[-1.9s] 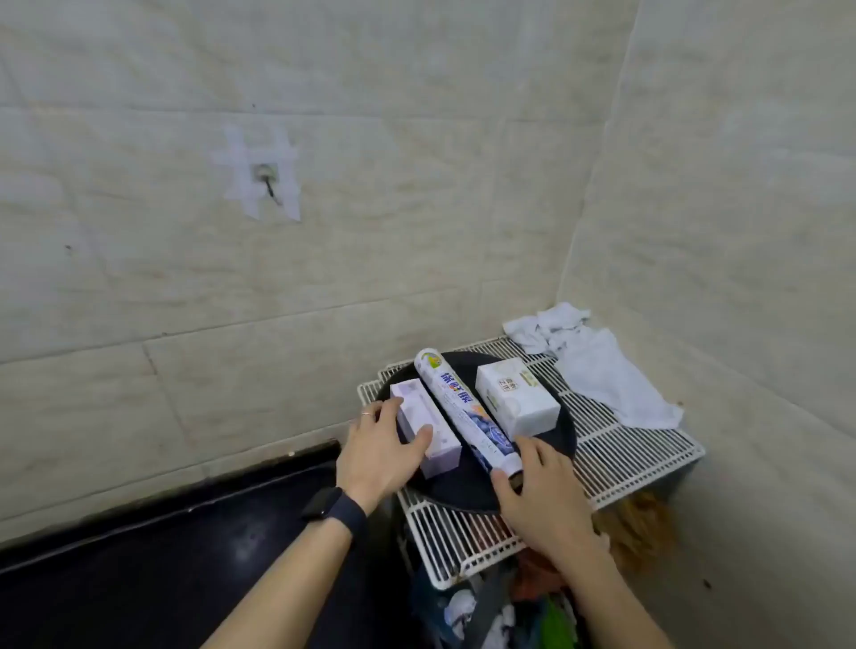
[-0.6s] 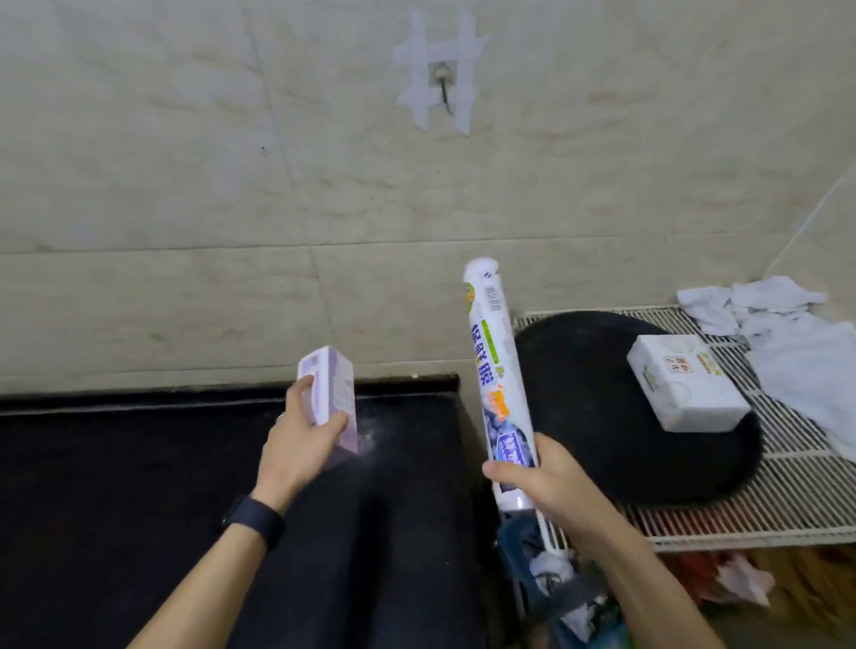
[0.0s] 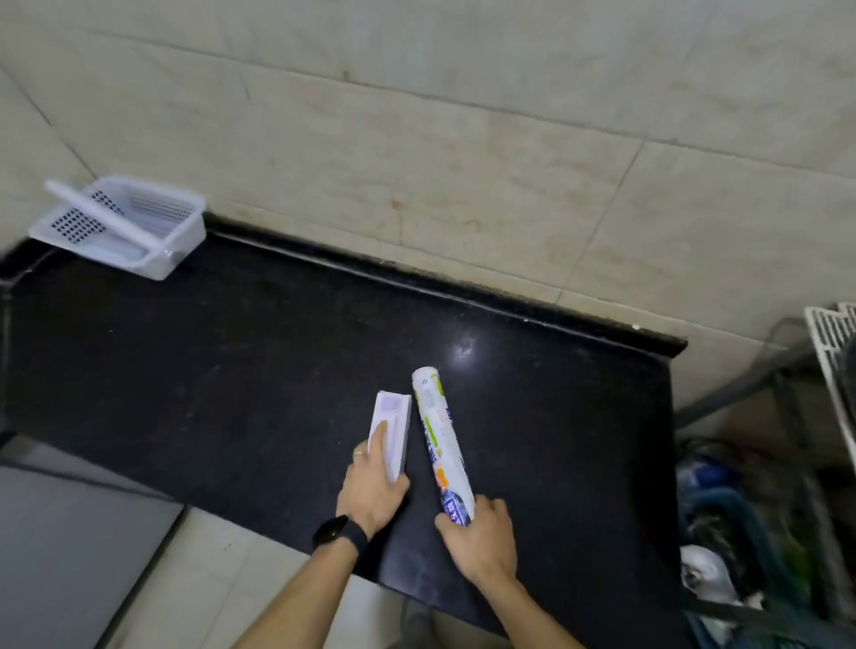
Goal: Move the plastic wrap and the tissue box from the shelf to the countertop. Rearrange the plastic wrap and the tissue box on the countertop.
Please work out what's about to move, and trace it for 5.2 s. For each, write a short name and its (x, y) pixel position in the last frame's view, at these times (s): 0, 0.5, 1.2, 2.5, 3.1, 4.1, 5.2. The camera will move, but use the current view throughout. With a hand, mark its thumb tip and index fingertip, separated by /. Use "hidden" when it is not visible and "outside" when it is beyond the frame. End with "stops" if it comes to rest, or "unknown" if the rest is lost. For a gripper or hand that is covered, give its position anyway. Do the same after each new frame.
long lilac cardboard box: (389, 434) (383, 441) (384, 426) (384, 426) (384, 426) (382, 435) (208, 491)
printed plastic wrap sleeve: (441, 446) (417, 448) (434, 445) (434, 445) (434, 445) (434, 445) (395, 463)
white rectangular tissue pack: outside outside outside outside (570, 427) (499, 456) (507, 456)
left hand: (405, 478)/(381, 423) (392, 464)/(381, 422) (637, 420)/(627, 360) outside (457, 428)/(444, 388) (403, 465)/(380, 421) (234, 512)/(185, 477)
right hand: (440, 517)/(462, 516) (401, 524)/(448, 468) (751, 473)/(751, 426) outside (569, 458)/(605, 412) (460, 487)/(494, 437) (387, 486)/(397, 437)

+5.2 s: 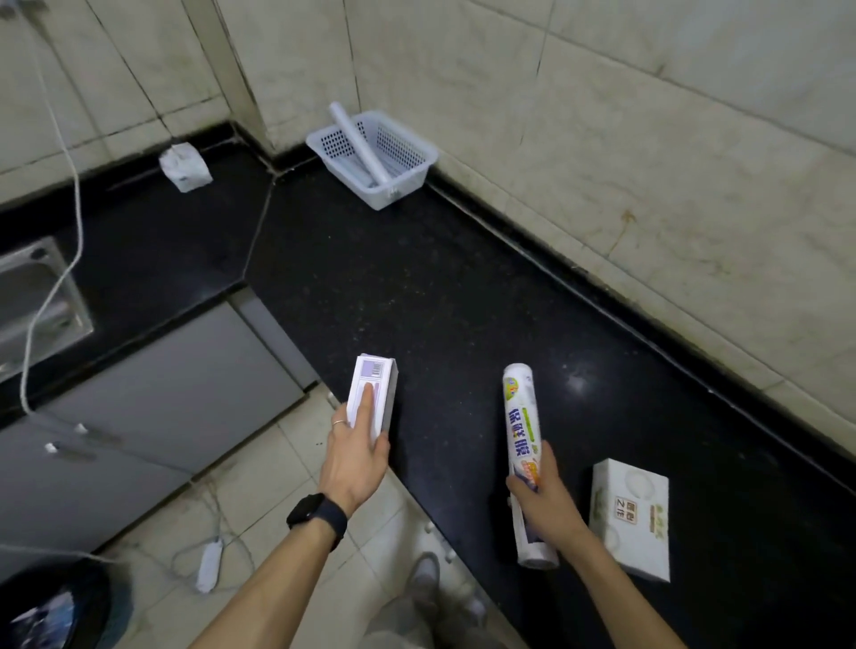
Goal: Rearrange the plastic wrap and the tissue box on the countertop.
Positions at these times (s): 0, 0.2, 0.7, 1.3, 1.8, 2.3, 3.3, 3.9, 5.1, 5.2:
long lilac cardboard box: (372, 399) (356, 365) (193, 249) (136, 195) (219, 195) (253, 179) stops
printed plastic wrap sleeve: (526, 462) (493, 424) (312, 279) (238, 216) (280, 216) (286, 195) (280, 198) stops
left hand: (383, 426)/(361, 379) (369, 393)/(345, 345) (204, 280)/(168, 226) (135, 214)/(112, 172) (216, 204)/(207, 179) (259, 186)/(247, 165) (271, 189)/(275, 164) (416, 386)/(454, 362) (537, 482)/(564, 458) (539, 479)/(564, 458)
right hand: (508, 477)/(533, 439) (476, 452)/(506, 398) (312, 322)/(337, 248) (230, 249)/(255, 191) (267, 228)/(296, 205) (272, 208)/(299, 191) (279, 209)/(311, 198) (412, 452)/(456, 455) (592, 516)/(660, 514) (591, 520)/(659, 514)

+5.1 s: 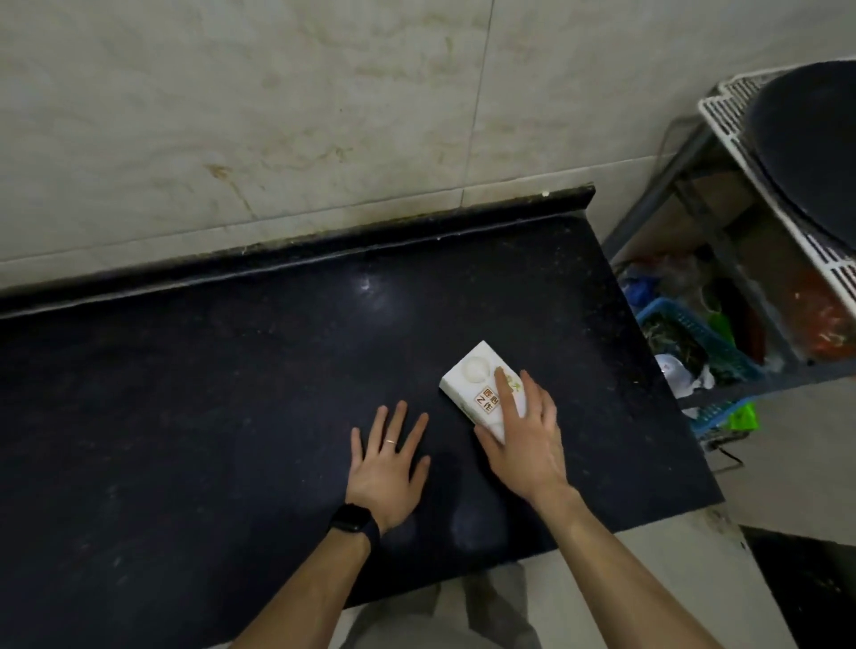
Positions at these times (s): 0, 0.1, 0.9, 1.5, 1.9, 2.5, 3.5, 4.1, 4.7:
white rectangular tissue pack: (484, 389) (486, 390) (288, 523) outside outside outside outside outside outside
left hand: (424, 454)/(418, 411) (422, 451)/(419, 411) (190, 645)/(142, 613) outside outside outside outside outside outside
right hand: (476, 428)/(504, 372) (479, 430)/(503, 372) (308, 566)/(288, 471) outside outside outside outside outside outside

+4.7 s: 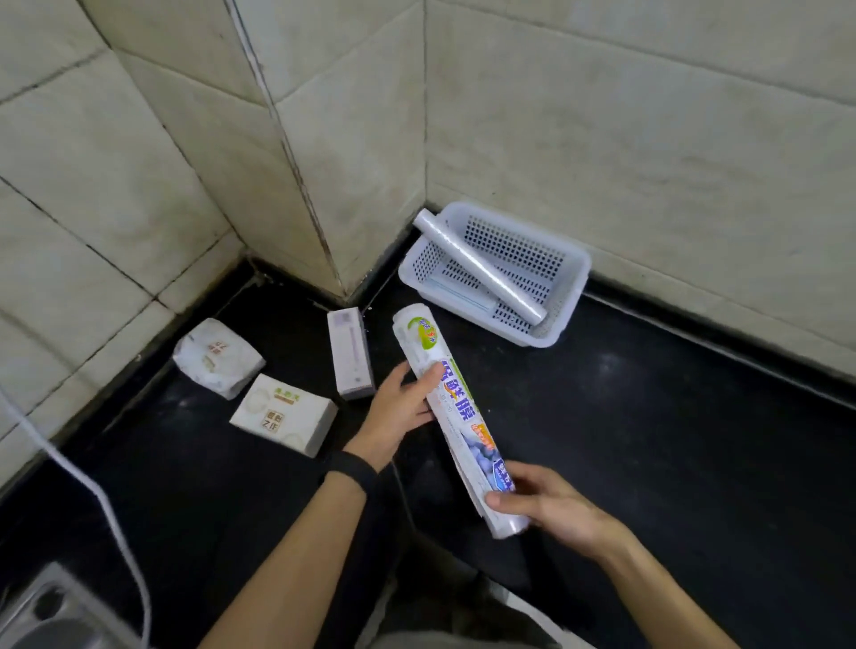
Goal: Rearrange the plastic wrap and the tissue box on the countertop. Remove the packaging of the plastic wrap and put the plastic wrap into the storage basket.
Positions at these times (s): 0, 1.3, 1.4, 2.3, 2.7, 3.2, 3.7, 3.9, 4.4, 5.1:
printed plastic wrap sleeve: (459, 418) (555, 461) (562, 460) (593, 481) (597, 490) (645, 453) stops
thick plastic wrap roll: hidden hidden (486, 389) (441, 377) (486, 387) (497, 327) (456, 256) (449, 272) (476, 252) (482, 242)
thin plastic wrap roll: (480, 266) (480, 266) (480, 266) (480, 266) (480, 266) (480, 266) (480, 266) (480, 266) (489, 216) (487, 225)
left hand: (443, 368)/(426, 364) (498, 378)/(507, 398) (482, 375)/(492, 391) (346, 355)/(349, 363) (390, 351)/(392, 352) (427, 261)/(440, 276) (406, 261)/(387, 256) (418, 269)/(398, 255) stops
right hand: (482, 500)/(474, 472) (571, 507)/(583, 479) (585, 508)/(598, 483) (605, 514)/(620, 482) (612, 484)/(630, 445) (533, 385)/(541, 337) (477, 298)/(494, 274) (468, 302)/(483, 277) (489, 283)/(503, 252) (494, 265)/(515, 236)

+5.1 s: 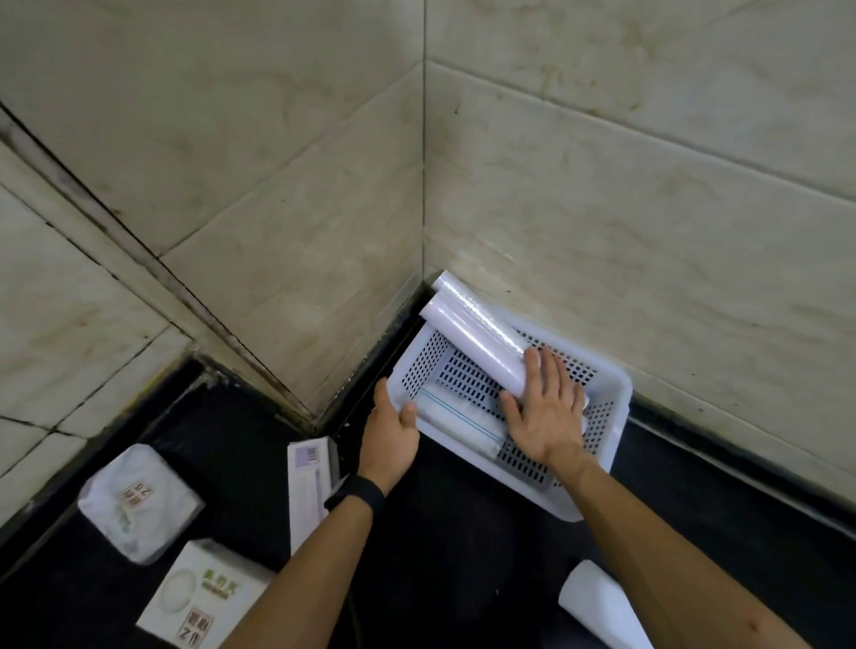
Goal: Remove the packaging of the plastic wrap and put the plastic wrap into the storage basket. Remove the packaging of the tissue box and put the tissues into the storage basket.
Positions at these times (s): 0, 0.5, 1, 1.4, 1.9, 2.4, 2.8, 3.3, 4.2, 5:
long lilac cardboard box: (312, 492) (312, 492) (367, 495) outside outside outside outside outside outside outside
thick plastic wrap roll: (492, 353) (504, 367) stops
thin plastic wrap roll: (498, 329) (513, 340) stops
left hand: (409, 401)/(386, 374) (377, 440)/(348, 405) (383, 530)/(355, 487) outside/(538, 605) outside outside outside outside outside outside
right hand: (507, 387)/(534, 347) (506, 443)/(529, 392) (493, 514)/(513, 457) outside/(607, 604) outside outside outside outside outside outside

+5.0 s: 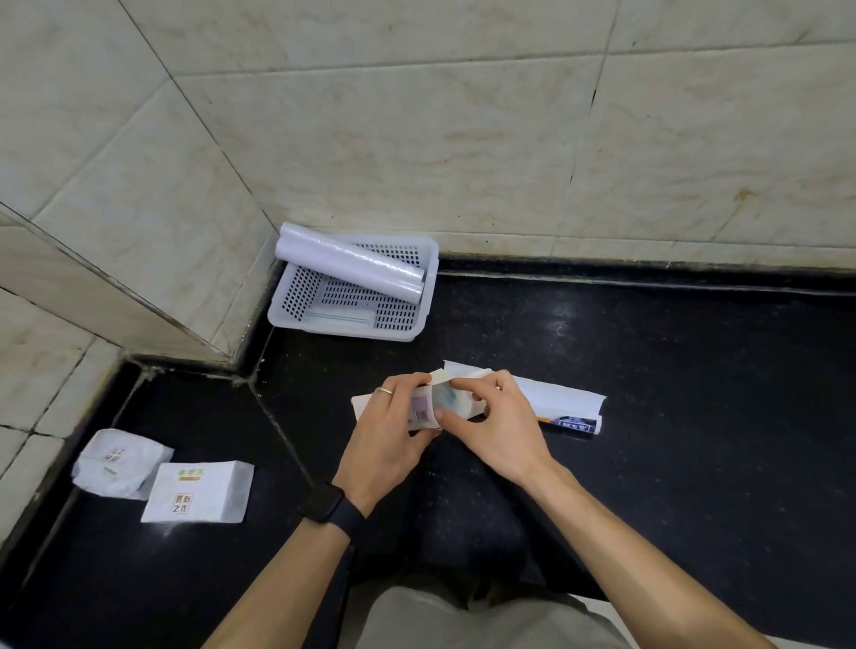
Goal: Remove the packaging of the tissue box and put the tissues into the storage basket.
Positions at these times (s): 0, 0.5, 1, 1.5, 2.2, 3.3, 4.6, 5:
long lilac cardboard box: (415, 408) (412, 415) (381, 427) (373, 443) (373, 443) (373, 443) hidden hidden
bundle of clear zip bags: (452, 400) (443, 407) (472, 418) (486, 417) (383, 371) (371, 323) (373, 314) (373, 314)
left hand: (438, 430)/(427, 378) (437, 436)/(425, 387) (417, 442)/(410, 393) (419, 384)/(411, 368) (360, 365)/(355, 346) (302, 313)/(271, 290) stops
right hand: (437, 413)/(448, 379) (439, 411)/(446, 415) (508, 413)/(520, 416) (526, 421)/(537, 419) (400, 371)/(395, 360) (386, 324)/(386, 312) (367, 295)/(378, 264) (372, 300)/(378, 267)

